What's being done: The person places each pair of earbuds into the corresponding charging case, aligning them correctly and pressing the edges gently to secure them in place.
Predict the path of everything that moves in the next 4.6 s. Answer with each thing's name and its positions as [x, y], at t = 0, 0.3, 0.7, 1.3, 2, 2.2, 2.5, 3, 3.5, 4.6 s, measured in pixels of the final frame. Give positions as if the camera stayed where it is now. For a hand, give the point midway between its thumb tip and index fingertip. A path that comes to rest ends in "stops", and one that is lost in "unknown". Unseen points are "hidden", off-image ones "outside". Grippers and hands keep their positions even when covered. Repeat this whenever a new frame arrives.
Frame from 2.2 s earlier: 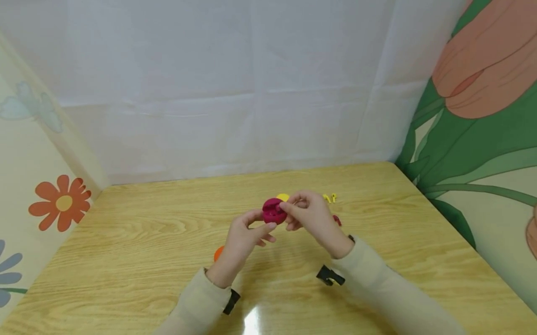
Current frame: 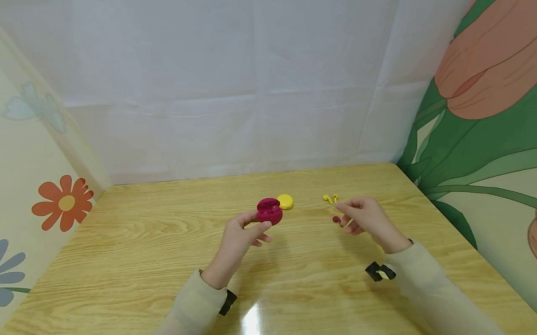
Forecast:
magenta earbud: [336, 220] [336, 220] [336, 220] [336, 220] [336, 220] [336, 220] [336, 220] [335, 220] [335, 218] [326, 207]
right hand: [341, 209] [342, 210] [342, 214] [347, 216] [347, 216] [347, 217] [344, 222] [342, 224] [342, 224] [332, 212]

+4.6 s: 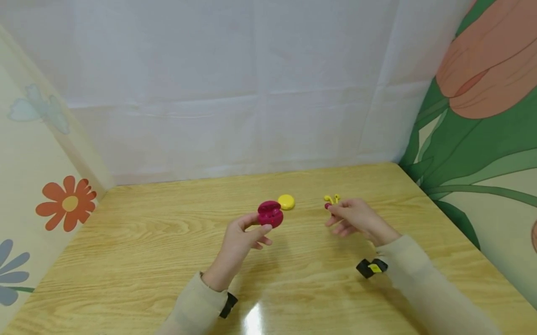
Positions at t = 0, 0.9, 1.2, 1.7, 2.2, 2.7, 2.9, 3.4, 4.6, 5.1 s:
magenta earbud: [328, 207] [317, 207] [313, 206] [305, 207] [298, 210] [290, 210] [287, 210] hidden hidden hidden
right hand: [333, 212] [321, 213] [318, 213] [311, 214] [303, 217] [295, 216] [292, 216] [285, 215] [274, 215] [281, 208]

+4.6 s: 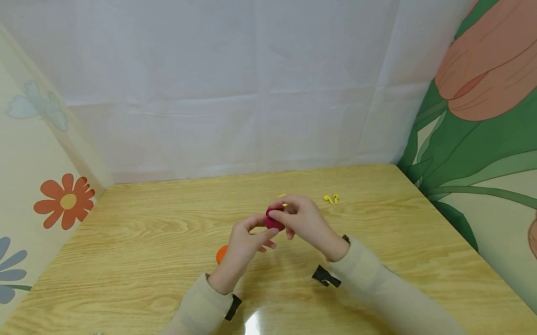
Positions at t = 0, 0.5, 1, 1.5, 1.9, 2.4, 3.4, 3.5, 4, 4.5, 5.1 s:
magenta earbud charging case: [274, 218] [275, 217] [273, 216] [269, 217] [265, 217] [252, 217] [237, 219] [235, 219] [228, 221] [225, 224] [226, 225]
left hand: [281, 225] [279, 223] [275, 222] [272, 223] [267, 222] [252, 218] [234, 222] [232, 223] [225, 224] [223, 226] [224, 229]
right hand: [273, 215] [279, 207] [285, 203] [282, 203] [278, 205] [263, 214] [246, 216] [245, 216] [237, 218] [234, 222] [233, 224]

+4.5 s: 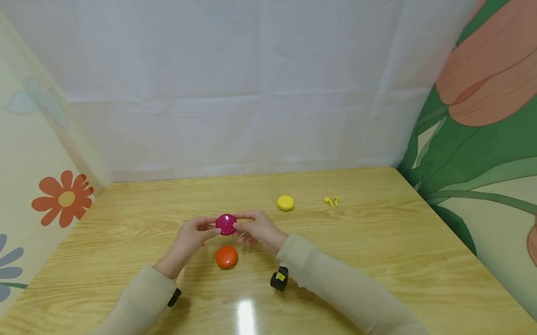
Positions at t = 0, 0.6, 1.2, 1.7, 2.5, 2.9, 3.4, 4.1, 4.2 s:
left hand: [224, 226] [224, 229] [225, 236] [225, 236] [223, 235] [220, 233] [221, 219] [248, 222] [249, 222]
right hand: [234, 223] [234, 225] [234, 231] [234, 233] [237, 233] [239, 232] [251, 225] [270, 218] [272, 218]

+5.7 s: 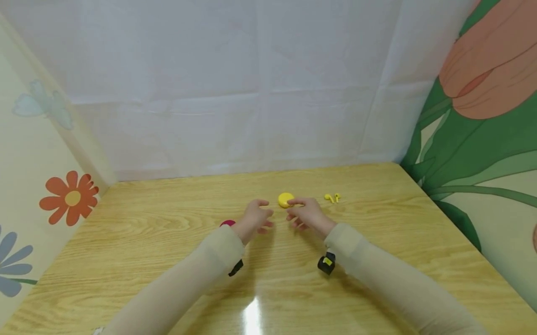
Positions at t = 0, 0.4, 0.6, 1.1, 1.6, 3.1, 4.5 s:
left hand: [274, 207] [280, 204] [282, 204] [279, 203] [280, 201] [287, 206] [288, 205]
right hand: [292, 208] [297, 204] [298, 202] [299, 198] [298, 196] [296, 202] [293, 197]

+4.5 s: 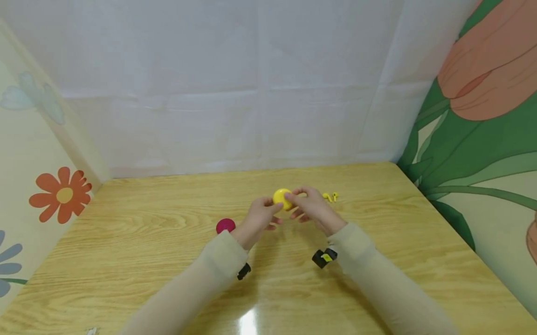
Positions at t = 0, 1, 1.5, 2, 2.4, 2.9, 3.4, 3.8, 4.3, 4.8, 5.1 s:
yellow earbud charging case: [283, 199] [281, 201] [282, 201] [282, 201] [282, 201] [280, 201] [274, 200] [272, 198] stops
left hand: [287, 204] [283, 204] [284, 205] [284, 206] [285, 207] [280, 206] [275, 206] [273, 205] stops
right hand: [292, 196] [287, 199] [288, 199] [288, 200] [289, 195] [297, 197] [316, 199] [330, 196] [340, 194] [344, 197] [345, 198]

